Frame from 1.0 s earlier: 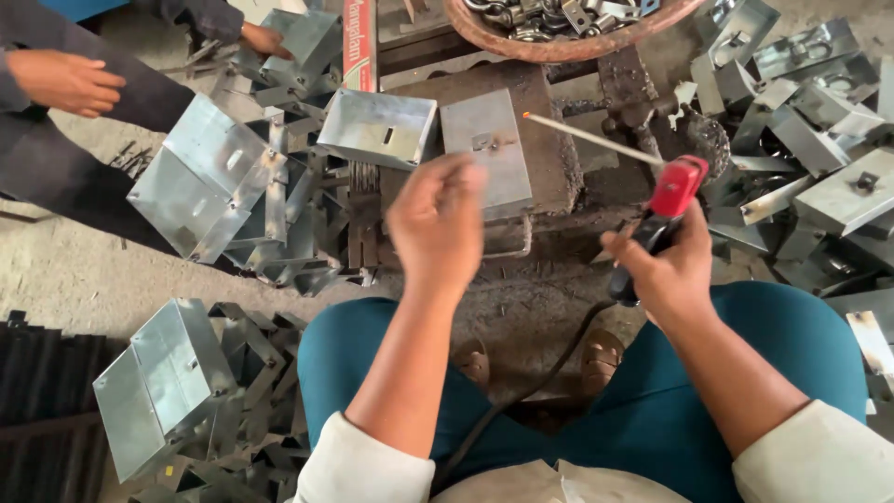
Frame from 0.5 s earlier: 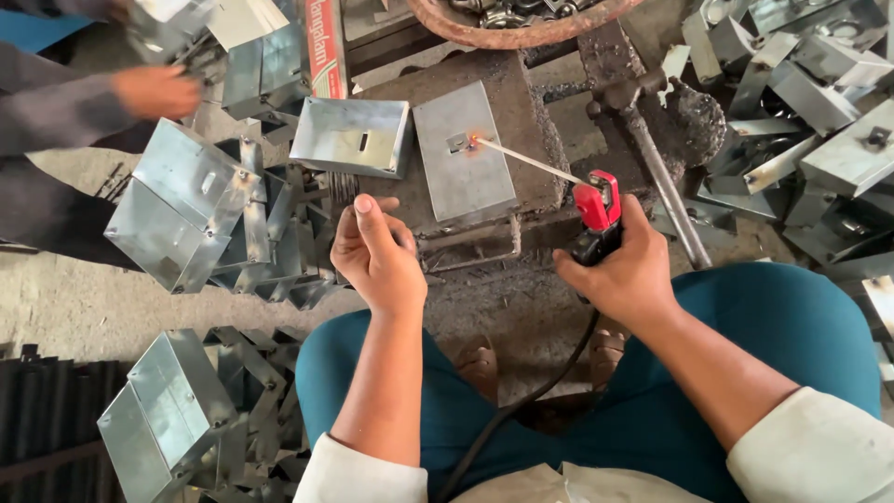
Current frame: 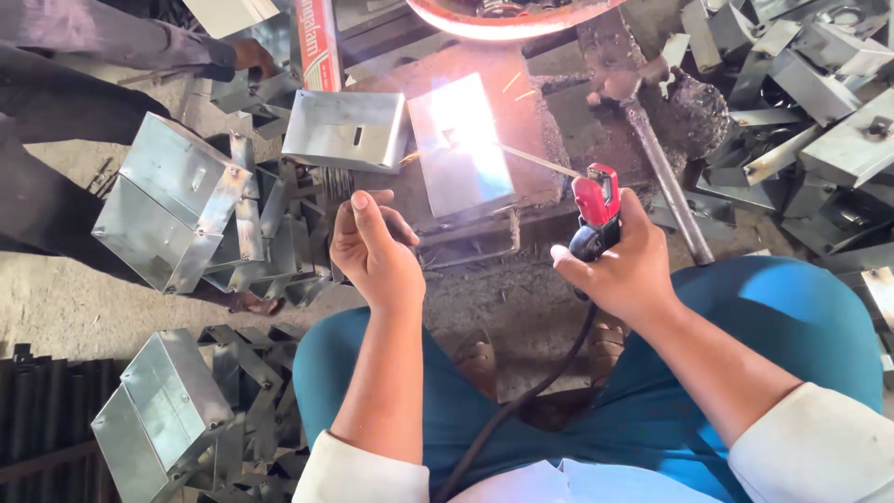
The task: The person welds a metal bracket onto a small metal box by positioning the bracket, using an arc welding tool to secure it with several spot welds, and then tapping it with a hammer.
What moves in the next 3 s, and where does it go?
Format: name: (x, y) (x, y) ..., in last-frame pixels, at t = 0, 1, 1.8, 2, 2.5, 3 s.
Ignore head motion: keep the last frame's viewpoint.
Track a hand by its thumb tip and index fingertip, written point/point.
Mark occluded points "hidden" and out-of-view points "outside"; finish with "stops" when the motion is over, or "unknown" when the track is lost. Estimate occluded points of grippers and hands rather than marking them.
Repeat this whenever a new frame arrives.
red and black welding electrode holder: (595, 212) (590, 210) (590, 208) (589, 208) (657, 185) (670, 182)
left hand: (357, 196)/(389, 202) (360, 194)/(389, 198) (361, 192)/(392, 198) (364, 192)/(392, 197) (494, 205)/(405, 187) (519, 191)/(425, 169)
right hand: (558, 254)/(589, 207) (555, 252)/(587, 208) (553, 249)/(590, 208) (558, 252)/(590, 210) (608, 201)/(641, 183) (618, 194)/(655, 180)

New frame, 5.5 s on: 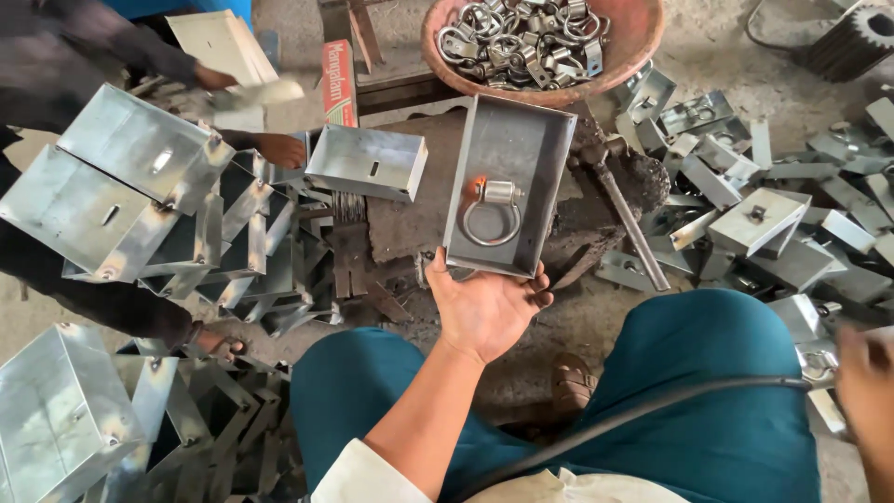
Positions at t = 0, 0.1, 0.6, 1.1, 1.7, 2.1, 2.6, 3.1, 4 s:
rectangular sheet metal box: (508, 186) (511, 188) (520, 195) (538, 214) (545, 198) (545, 195) (521, 184) (547, 190) (539, 195)
metal bracket with ring: (493, 207) (496, 206) (508, 212) (535, 219) (540, 214) (542, 215) (507, 219) (533, 223) (530, 204)
left hand: (436, 248)/(524, 246) (441, 249)/(526, 246) (452, 251)/(517, 231) (460, 257)/(532, 249) (469, 267)/(559, 255) (470, 265)/(553, 255) (460, 265)/(539, 234) (473, 267)/(563, 242) (463, 264)/(563, 253)
right hand: (837, 313)/(836, 299) (761, 290)/(762, 275) (503, 321)/(502, 251) (537, 229)/(542, 220) (550, 213)/(577, 212) (550, 222)/(579, 219) (520, 293)/(519, 264) (522, 287)/(541, 266) (518, 209)/(553, 214)

